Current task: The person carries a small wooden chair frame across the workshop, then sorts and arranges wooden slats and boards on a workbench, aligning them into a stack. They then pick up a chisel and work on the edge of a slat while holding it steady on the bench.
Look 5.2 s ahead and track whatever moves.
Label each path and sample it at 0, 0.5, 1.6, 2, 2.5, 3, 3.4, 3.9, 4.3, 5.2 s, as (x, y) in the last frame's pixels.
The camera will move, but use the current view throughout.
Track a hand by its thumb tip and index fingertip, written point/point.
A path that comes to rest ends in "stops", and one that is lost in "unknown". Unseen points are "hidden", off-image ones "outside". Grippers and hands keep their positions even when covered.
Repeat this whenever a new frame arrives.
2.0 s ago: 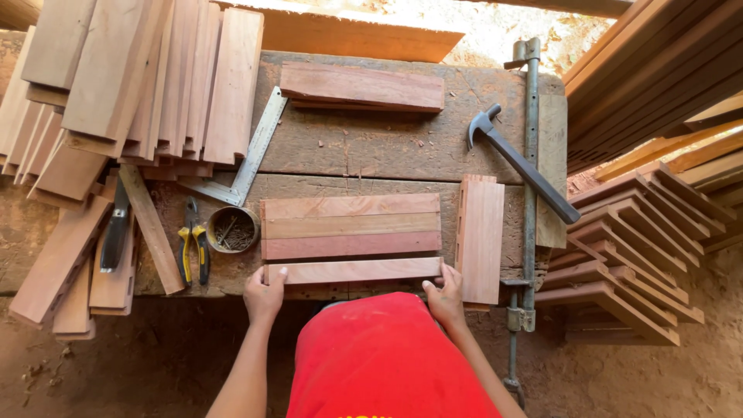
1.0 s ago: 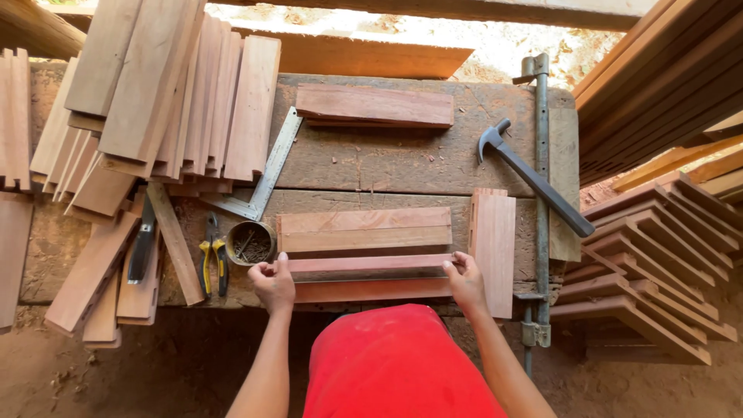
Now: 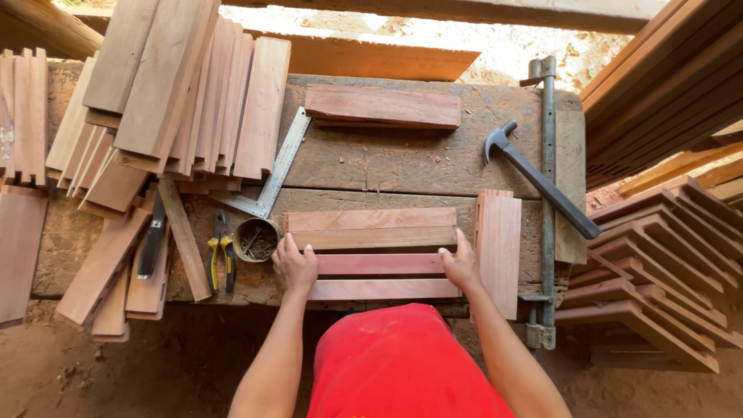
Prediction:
left hand: (309, 248)/(288, 234) (311, 235)/(280, 233) (303, 253)/(284, 247) (296, 232)/(280, 219) (316, 201)/(290, 199) (307, 213)/(295, 198) (342, 231)/(331, 220) (372, 237)/(358, 208) (390, 301)/(403, 274) (408, 300)/(420, 281)
right hand: (441, 253)/(457, 232) (450, 254)/(458, 235) (435, 275)/(450, 249) (452, 243)/(462, 222) (452, 218)/(464, 209) (454, 228)/(458, 215) (441, 238)/(449, 225) (476, 296)/(501, 279) (472, 311)/(507, 295) (467, 318)/(513, 292)

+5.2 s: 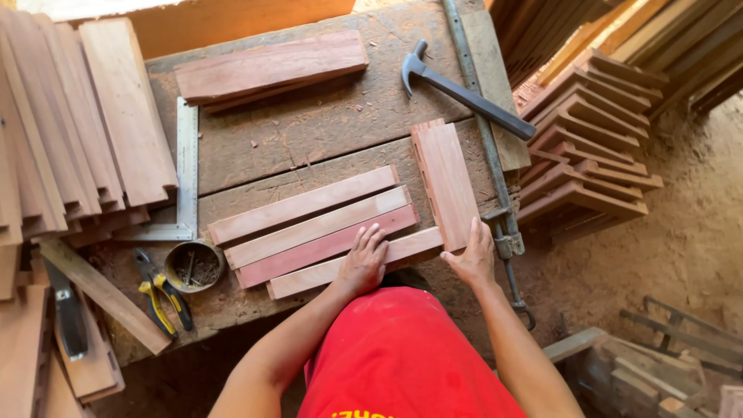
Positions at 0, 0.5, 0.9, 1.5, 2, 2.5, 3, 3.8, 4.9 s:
pale wooden slat: (358, 262) (354, 264) (354, 265) (333, 257) (325, 252) (344, 253) (344, 244) stops
reddish wooden slat: (327, 246) (327, 246) (327, 246) (326, 252) (350, 262) (336, 291) (336, 288) (332, 289) (341, 283)
left hand: (383, 265)/(387, 243) (383, 265)/(385, 242) (378, 268)/(381, 244) (343, 269)/(332, 239) (356, 254)/(354, 228) (375, 253)/(376, 228) (374, 245)/(375, 222) (378, 245)/(378, 222) (317, 303)/(318, 275)
right hand: (443, 259)/(476, 219) (441, 260)/(476, 219) (442, 260)/(477, 219) (401, 246)/(403, 216) (399, 265)/(392, 246) (419, 277)/(406, 263) (419, 281)/(404, 261) (417, 284)/(402, 261) (462, 239)/(478, 212)

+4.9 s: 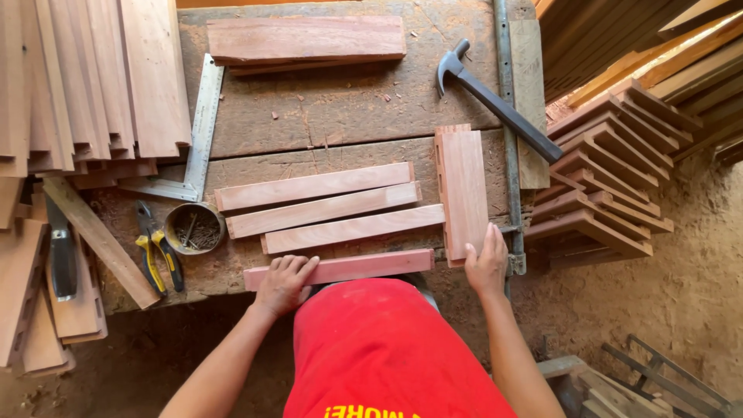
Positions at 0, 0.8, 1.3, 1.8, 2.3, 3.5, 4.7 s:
reddish wooden slat: (339, 269) (354, 261) (353, 258) (359, 259) (361, 261) (341, 273) (352, 254)
left hand: (312, 286)/(318, 258) (326, 279)/(332, 254) (325, 277)/(331, 252) (326, 279)/(330, 252) (347, 276)/(350, 251) (353, 285)/(360, 262) (374, 264)/(375, 238)
right hand: (468, 248)/(489, 225) (462, 249)/(482, 223) (462, 249)/(484, 220) (464, 247)/(481, 221) (466, 249)/(486, 225) (404, 263)/(407, 244) (465, 249)/(489, 222)

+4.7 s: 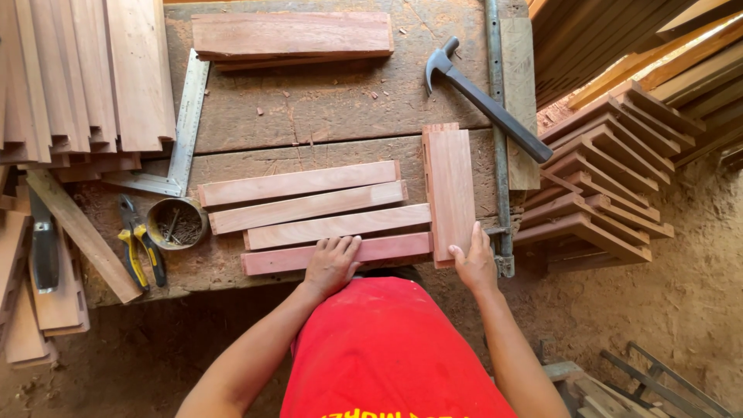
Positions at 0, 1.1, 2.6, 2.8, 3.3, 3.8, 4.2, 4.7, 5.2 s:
reddish wooden slat: (337, 253) (336, 264) (328, 255) (328, 255) (328, 255) (319, 261) (326, 254) stops
black-handled chisel: (44, 239) (44, 239) outside (52, 325) (438, 360) (413, 332) (401, 310) (382, 288) (385, 282)
left hand: (359, 264)/(360, 238) (359, 272)/(360, 246) (17, 307)/outside (112, 360)/(69, 362) (371, 316)/(372, 298) (372, 269)/(382, 243) (401, 263)/(407, 226) stops
right hand: (452, 251)/(478, 223) (454, 249)/(477, 224) (449, 307)/(458, 306) (426, 329)/(430, 322) (422, 360)/(427, 347) (396, 348)/(409, 336) (391, 323)/(404, 308) (379, 296)/(386, 281) (380, 286)/(385, 275)

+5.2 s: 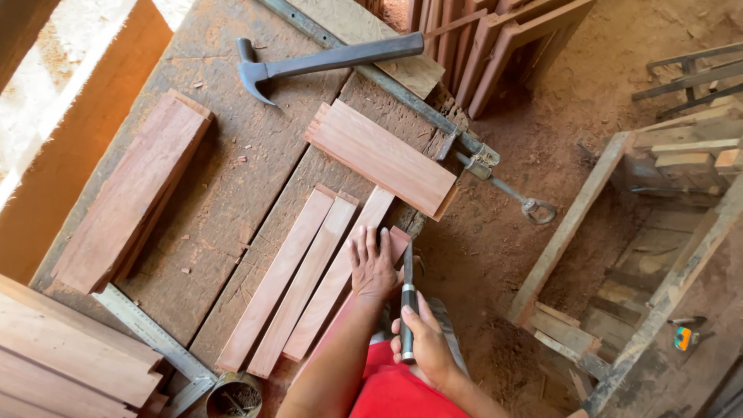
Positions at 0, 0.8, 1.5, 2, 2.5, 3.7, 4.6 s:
black-handled chisel: (409, 297) (412, 282) (422, 288) (418, 292) (419, 282) (405, 249) (397, 251)
left hand: (413, 261)/(381, 229) (407, 258)/(384, 227) (410, 256)/(384, 230) (408, 257)/(384, 231) (408, 256)/(384, 231) (398, 280)/(365, 258) (397, 277)/(366, 256)
right hand: (407, 310)/(403, 291) (412, 281)/(408, 269) (427, 289)/(416, 278) (421, 294)/(412, 281) (421, 280)/(413, 272) (422, 258)/(419, 246) (411, 259)/(416, 254)

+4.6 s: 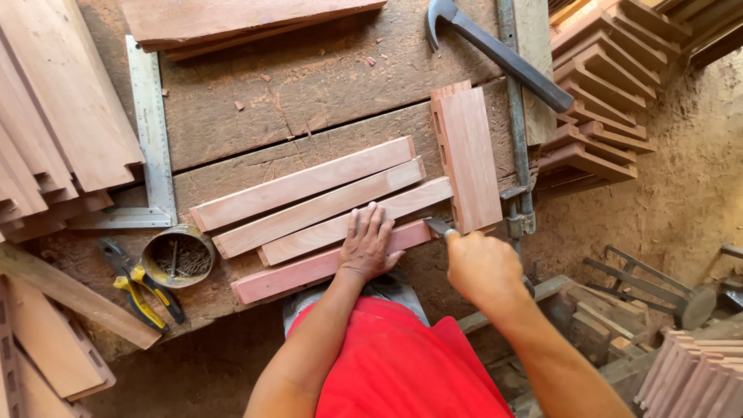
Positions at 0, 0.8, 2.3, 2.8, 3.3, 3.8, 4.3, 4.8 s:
reddish wooden slat: (333, 261) (333, 260) (348, 263) (362, 252) (364, 242) (352, 252) stops
black-handled chisel: (452, 236) (537, 269) (491, 338) (474, 349) (476, 344) (476, 339) (473, 332) (451, 326)
left hand: (400, 256)/(390, 221) (405, 253)/(396, 222) (401, 264)/(408, 236) (411, 251)/(416, 225) (412, 244)/(417, 217) (402, 251)/(404, 223) (387, 229)/(388, 207) (383, 225)/(382, 203)
right hand: (463, 250)/(463, 249) (551, 314)/(576, 270) (493, 368)/(498, 343) (480, 378)/(480, 353) (480, 372)/(483, 348) (483, 366)/(485, 343) (478, 362)/(482, 337) (453, 352)/(460, 328)

